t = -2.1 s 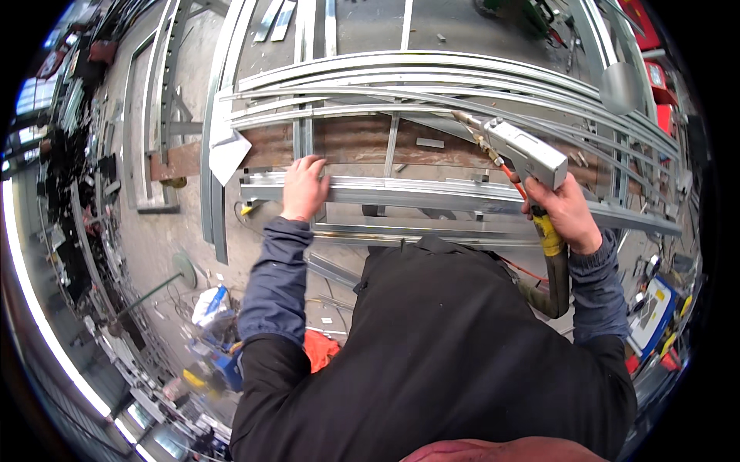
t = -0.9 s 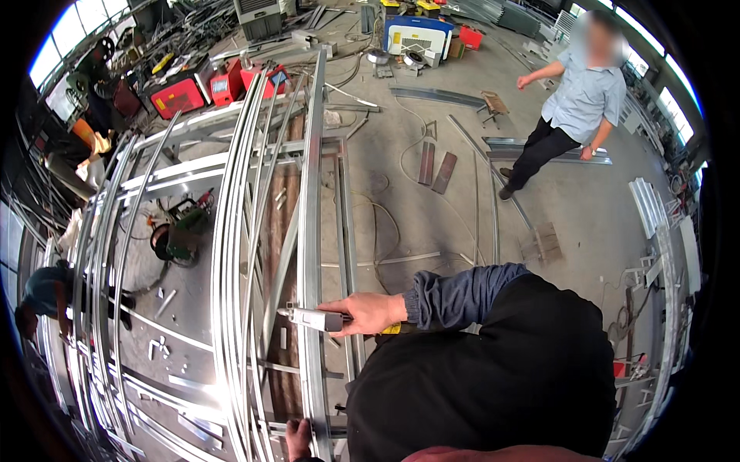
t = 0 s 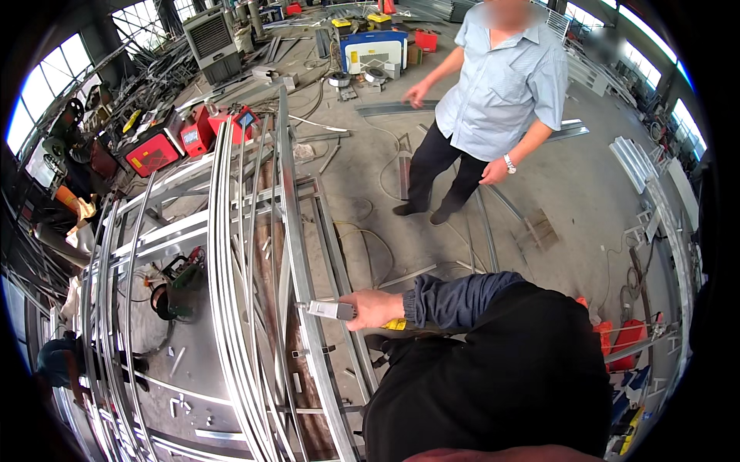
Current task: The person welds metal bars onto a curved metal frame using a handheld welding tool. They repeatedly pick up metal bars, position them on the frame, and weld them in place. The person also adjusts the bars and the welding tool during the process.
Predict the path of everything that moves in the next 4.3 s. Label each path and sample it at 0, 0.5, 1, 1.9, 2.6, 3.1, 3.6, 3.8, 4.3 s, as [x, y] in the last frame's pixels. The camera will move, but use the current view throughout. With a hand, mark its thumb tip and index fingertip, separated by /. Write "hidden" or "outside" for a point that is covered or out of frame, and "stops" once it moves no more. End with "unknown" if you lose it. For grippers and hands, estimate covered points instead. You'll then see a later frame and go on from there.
handheld laser welding gun: [331, 310] [319, 311] [319, 307] [308, 335] [320, 346] [329, 330] [321, 317] [319, 310] [320, 316]
long thin metal bar: [279, 295] [279, 295] [241, 338] [252, 378] [257, 363] [259, 357] [251, 356] [251, 359] [256, 363]
left hand: [320, 447]/[322, 455] outside outside outside outside outside outside outside outside
right hand: [347, 326]/[342, 313] [333, 326]/[328, 315] [332, 326]/[319, 310] [322, 352]/[313, 339] [337, 357]/[318, 341] [342, 344]/[327, 328] [337, 334]/[326, 324] [334, 326]/[328, 318] [336, 331]/[332, 324]

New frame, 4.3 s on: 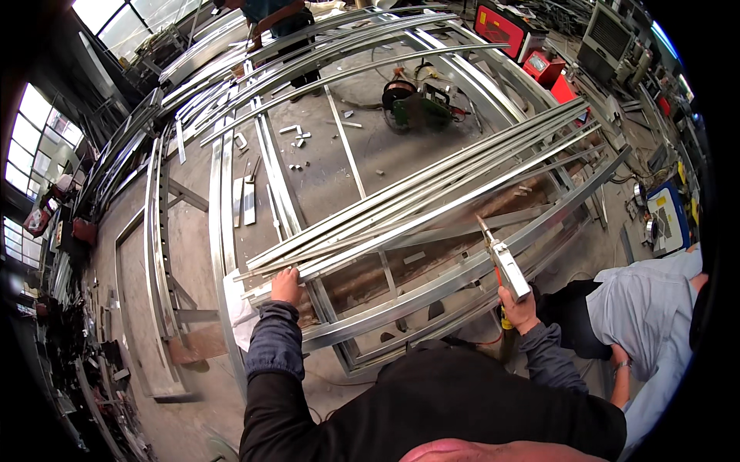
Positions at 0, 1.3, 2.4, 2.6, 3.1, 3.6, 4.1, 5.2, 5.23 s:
handheld laser welding gun: [509, 269] [515, 258] [501, 263] [491, 266] [488, 272] [476, 274] [440, 303] [446, 302] [446, 302]
long thin metal bar: [434, 215] [434, 216] [424, 224] [425, 224] [433, 224] [431, 221] [459, 206] [454, 213] [453, 214]
long thin metal bar: hidden hidden [413, 215] [413, 215] [425, 218] [425, 215] [465, 202] [467, 208] [467, 208]
left hand: [298, 286]/[295, 277] [295, 292]/[286, 262] [297, 290]/[293, 281] [298, 294]/[294, 280] [296, 287]/[296, 282] [294, 289]/[292, 282] [294, 293]/[290, 283] [289, 311]/[283, 307] [289, 309]/[283, 305]
right hand: [499, 289]/[501, 283] [503, 277]/[504, 271] [491, 283]/[493, 283] [484, 287]/[486, 283] [480, 296]/[482, 280] [468, 296]/[473, 274] [439, 325]/[445, 300] stops

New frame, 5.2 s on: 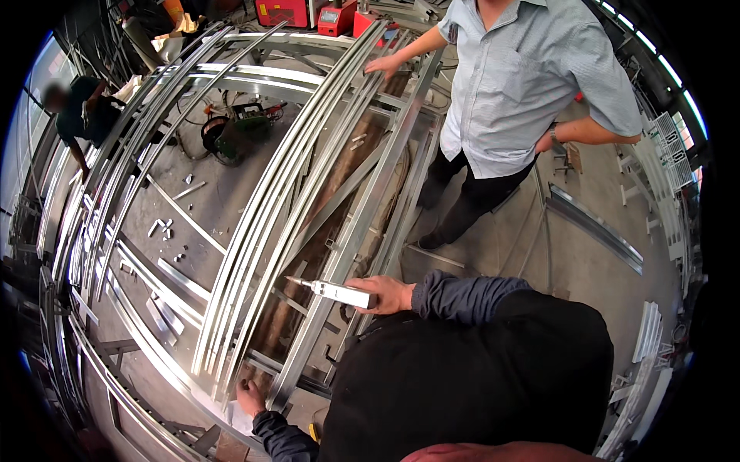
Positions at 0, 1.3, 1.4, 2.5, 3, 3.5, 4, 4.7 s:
handheld laser welding gun: [343, 293] [322, 300] [317, 307] [286, 344] [283, 342] [288, 342] [283, 343] [282, 342]
long thin metal bar: [312, 206] [289, 267] [287, 269] [275, 276] [284, 263] [287, 273] stops
long thin metal bar: [305, 202] [272, 277] [271, 279] [263, 279] [270, 268] [274, 276] stops
left hand: [249, 381]/[245, 380] [259, 383]/[248, 373] [260, 381]/[249, 369] [258, 366]/[248, 364] [256, 364]/[246, 363] [256, 360]/[249, 362] [261, 354]/[251, 359] [261, 354]/[250, 362]
right hand: [358, 311]/[345, 287] [339, 316]/[313, 285] [334, 322]/[308, 293] [293, 360]/[284, 332] [289, 355]/[278, 329] [293, 357]/[286, 328] [287, 357]/[282, 330] [285, 357]/[282, 332]

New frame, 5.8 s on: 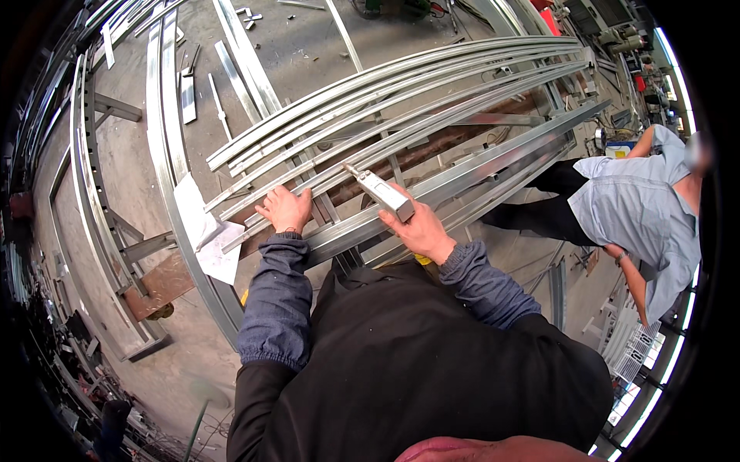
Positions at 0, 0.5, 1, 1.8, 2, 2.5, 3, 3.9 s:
handheld laser welding gun: [385, 195] [385, 196] [384, 197] [386, 199] [386, 201] [387, 203] [388, 204] [401, 200]
right hand: [381, 213]/[387, 184] [380, 213]/[388, 182] [380, 215]/[388, 186] [381, 217]/[390, 187] [382, 218]/[390, 188] [383, 220]/[390, 189] [384, 221]/[391, 190] [396, 220]/[404, 187]

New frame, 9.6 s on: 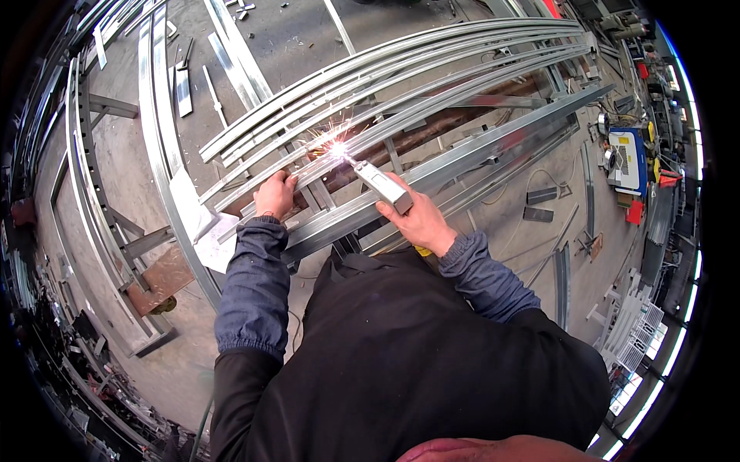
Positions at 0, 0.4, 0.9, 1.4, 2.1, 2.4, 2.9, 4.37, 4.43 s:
handheld laser welding gun: [383, 186] [385, 188] [385, 190] [396, 184] [386, 184] [386, 184] [385, 186] [538, 173] [569, 184]
left hand: [294, 176]/[288, 181] [295, 176]/[288, 181] [294, 176]/[287, 182] [295, 178]/[286, 178] [295, 178]/[287, 179] [296, 179]/[287, 179] [296, 178]/[287, 179] [258, 187]/[256, 185] [254, 186]/[251, 183]
right hand: [378, 205]/[387, 172] [380, 207]/[387, 174] [380, 209]/[389, 176] [393, 204]/[400, 171] [382, 205]/[389, 170] [381, 204]/[388, 170] [381, 204]/[388, 171] [525, 193]/[525, 175] [555, 195]/[551, 181]

